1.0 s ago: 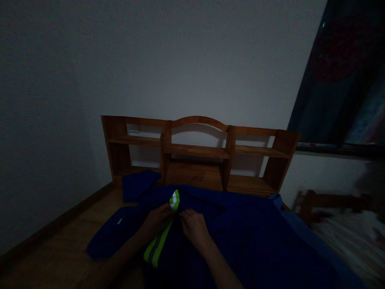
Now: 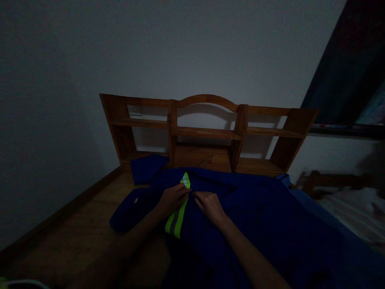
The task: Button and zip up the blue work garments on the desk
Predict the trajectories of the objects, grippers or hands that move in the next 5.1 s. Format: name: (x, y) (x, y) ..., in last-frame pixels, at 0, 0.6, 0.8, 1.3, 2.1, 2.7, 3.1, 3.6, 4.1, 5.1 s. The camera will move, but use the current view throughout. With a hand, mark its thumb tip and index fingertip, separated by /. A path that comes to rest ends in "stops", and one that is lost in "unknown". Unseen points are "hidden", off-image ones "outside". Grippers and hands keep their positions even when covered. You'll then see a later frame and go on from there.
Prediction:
dark blue work jacket with green reflective stripes: (217, 227) (217, 229) (217, 229) (217, 230) (219, 232) (226, 232) (226, 233) stops
left hand: (187, 195)/(192, 190) (188, 195)/(192, 193) (188, 195)/(193, 191) (189, 195)/(195, 192) (181, 183)/(181, 185) (212, 196)/(215, 196) (211, 194)/(215, 193) stops
right hand: (196, 199)/(193, 196) (198, 197)/(194, 194) (197, 196)/(194, 193) (197, 194)/(195, 194) (216, 199)/(214, 193) (221, 194)/(217, 192) (219, 196)/(215, 189) (219, 197)/(213, 193) (218, 196)/(213, 191) (217, 195)/(216, 196)

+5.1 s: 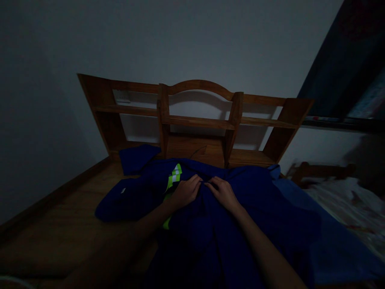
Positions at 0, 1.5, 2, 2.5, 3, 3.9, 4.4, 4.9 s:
dark blue work jacket with green reflective stripes: (215, 222) (203, 218) (202, 220) stops

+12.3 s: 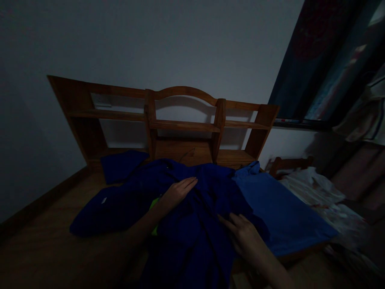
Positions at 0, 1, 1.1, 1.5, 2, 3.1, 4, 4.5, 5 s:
dark blue work jacket with green reflective stripes: (196, 223) (200, 211) (199, 212) (201, 215) (199, 215) (199, 217) (197, 219) stops
left hand: (189, 190)/(199, 181) (189, 187)/(196, 178) (188, 187)/(196, 179) (190, 190)/(198, 181) (191, 189)/(198, 182) (193, 186)/(196, 182) (199, 197)/(202, 194) (197, 194)/(199, 192) (196, 190)/(199, 185)
right hand: (233, 230)/(219, 217) (218, 173)/(214, 168) (224, 168)/(215, 172) (207, 187)/(203, 182) (208, 181)/(208, 186) (206, 182)/(203, 180) (204, 185)/(203, 187) (204, 190)/(200, 184) (204, 191)/(200, 182)

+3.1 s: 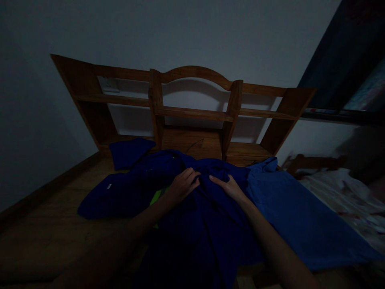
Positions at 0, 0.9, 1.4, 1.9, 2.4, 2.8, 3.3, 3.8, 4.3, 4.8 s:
left hand: (198, 180)/(201, 175) (204, 192)/(208, 189) (202, 189)/(204, 186) (201, 185)/(206, 180) (201, 187)/(203, 184) (201, 184)/(203, 182) (202, 186)/(203, 185) stops
right hand: (213, 177)/(209, 174) (211, 180)/(210, 181) (209, 186)/(206, 178) (210, 187)/(207, 177) (213, 180)/(211, 177) (213, 180)/(212, 178) (214, 179)/(214, 179) (215, 178)/(214, 177) (214, 179)/(213, 178) (212, 181)/(210, 179)

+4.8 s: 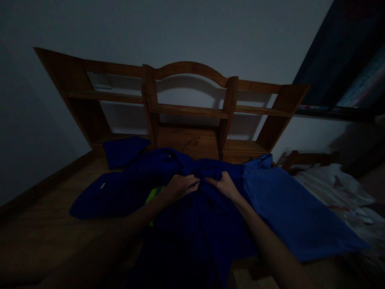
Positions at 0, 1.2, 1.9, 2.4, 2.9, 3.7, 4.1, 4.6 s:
left hand: (198, 185)/(200, 182) (197, 185)/(200, 177) (196, 181)/(198, 176) (192, 177)/(200, 166) (190, 179)/(200, 172) (195, 180)/(202, 174) (195, 180)/(200, 174) (194, 177)/(198, 172)
right hand: (208, 178)/(206, 176) (206, 178)/(205, 176) (219, 165)/(215, 166) (208, 175)/(204, 174) (206, 176)/(205, 172) (208, 178)/(205, 173) (206, 177)/(204, 169) (202, 179)/(201, 178)

